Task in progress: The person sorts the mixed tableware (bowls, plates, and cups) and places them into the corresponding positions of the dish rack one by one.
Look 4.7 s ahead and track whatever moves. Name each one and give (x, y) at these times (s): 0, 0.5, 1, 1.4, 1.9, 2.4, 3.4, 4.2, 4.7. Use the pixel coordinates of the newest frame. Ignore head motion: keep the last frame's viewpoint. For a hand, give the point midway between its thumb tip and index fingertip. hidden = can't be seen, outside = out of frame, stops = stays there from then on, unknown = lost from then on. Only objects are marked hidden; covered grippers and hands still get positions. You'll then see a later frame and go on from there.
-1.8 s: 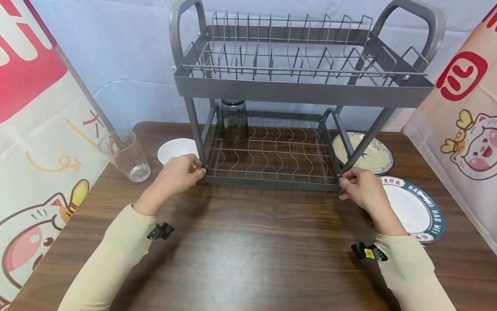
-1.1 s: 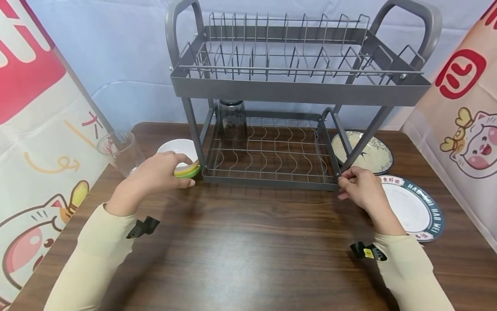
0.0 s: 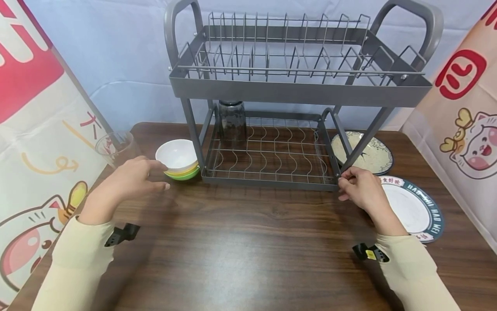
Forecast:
clear plastic cup: (122, 153) (122, 153) (122, 153) (122, 153) (122, 153) (122, 153) (122, 159) (102, 145) (105, 147)
left hand: (174, 179) (156, 180) (136, 181) (119, 173) (116, 160) (119, 151) (122, 152) (102, 140) (105, 140)

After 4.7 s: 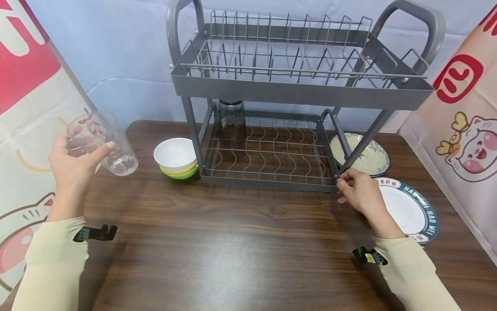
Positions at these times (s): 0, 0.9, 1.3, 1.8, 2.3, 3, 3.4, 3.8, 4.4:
clear plastic cup: (106, 144) (121, 155) (129, 158) (147, 162) (160, 166) (177, 172) (187, 177) (194, 180) (205, 182)
left hand: (103, 137) (122, 150) (130, 151) (147, 157) (161, 160) (178, 170) (188, 176) (194, 180) (207, 179)

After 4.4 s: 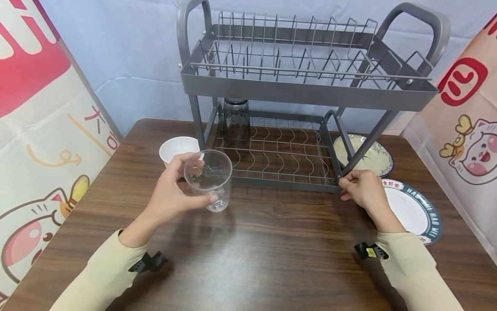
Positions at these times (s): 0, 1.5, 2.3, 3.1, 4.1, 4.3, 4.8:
clear plastic cup: (210, 180) (251, 178) (251, 178) (253, 179) (267, 187) (269, 189) (271, 194)
left hand: (213, 177) (253, 170) (254, 170) (256, 171) (270, 180) (271, 182) (272, 186)
right hand: (347, 183) (347, 183) (344, 183) (320, 201) (284, 209) (280, 207) (275, 209)

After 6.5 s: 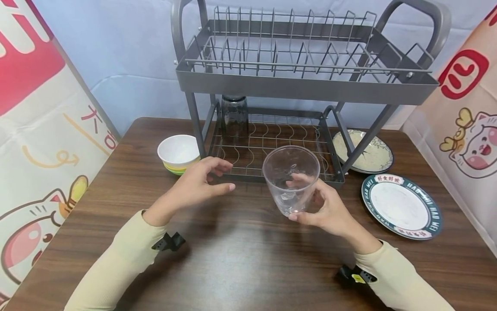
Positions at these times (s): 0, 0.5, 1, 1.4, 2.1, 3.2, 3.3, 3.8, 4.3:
clear plastic cup: (291, 180) (296, 175) (292, 175) (295, 175) (298, 177) (300, 168) (298, 164) (298, 150) (299, 137)
left hand: (238, 177) (225, 169) (211, 166) stops
right hand: (297, 200) (305, 192) (310, 190) (315, 187) (323, 180) (329, 157) (328, 153) (325, 138) (323, 124)

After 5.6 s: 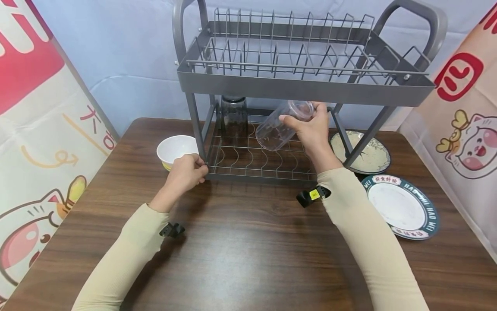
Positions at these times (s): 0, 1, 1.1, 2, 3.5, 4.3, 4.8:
clear plastic cup: (283, 124) (276, 124) (275, 123) (271, 124) stops
right hand: (299, 111) (291, 104) (287, 103) (278, 103) (290, 124) (291, 134) (298, 146)

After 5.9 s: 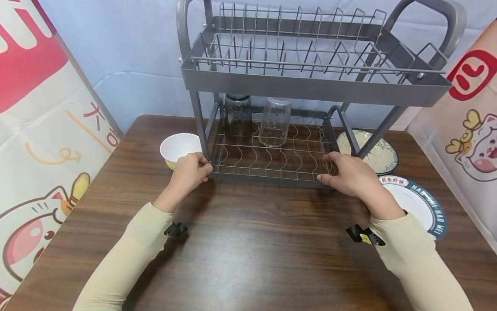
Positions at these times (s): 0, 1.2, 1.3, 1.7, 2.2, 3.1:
right hand: (326, 167) (351, 178) (353, 181) (353, 179) (354, 175) (354, 175)

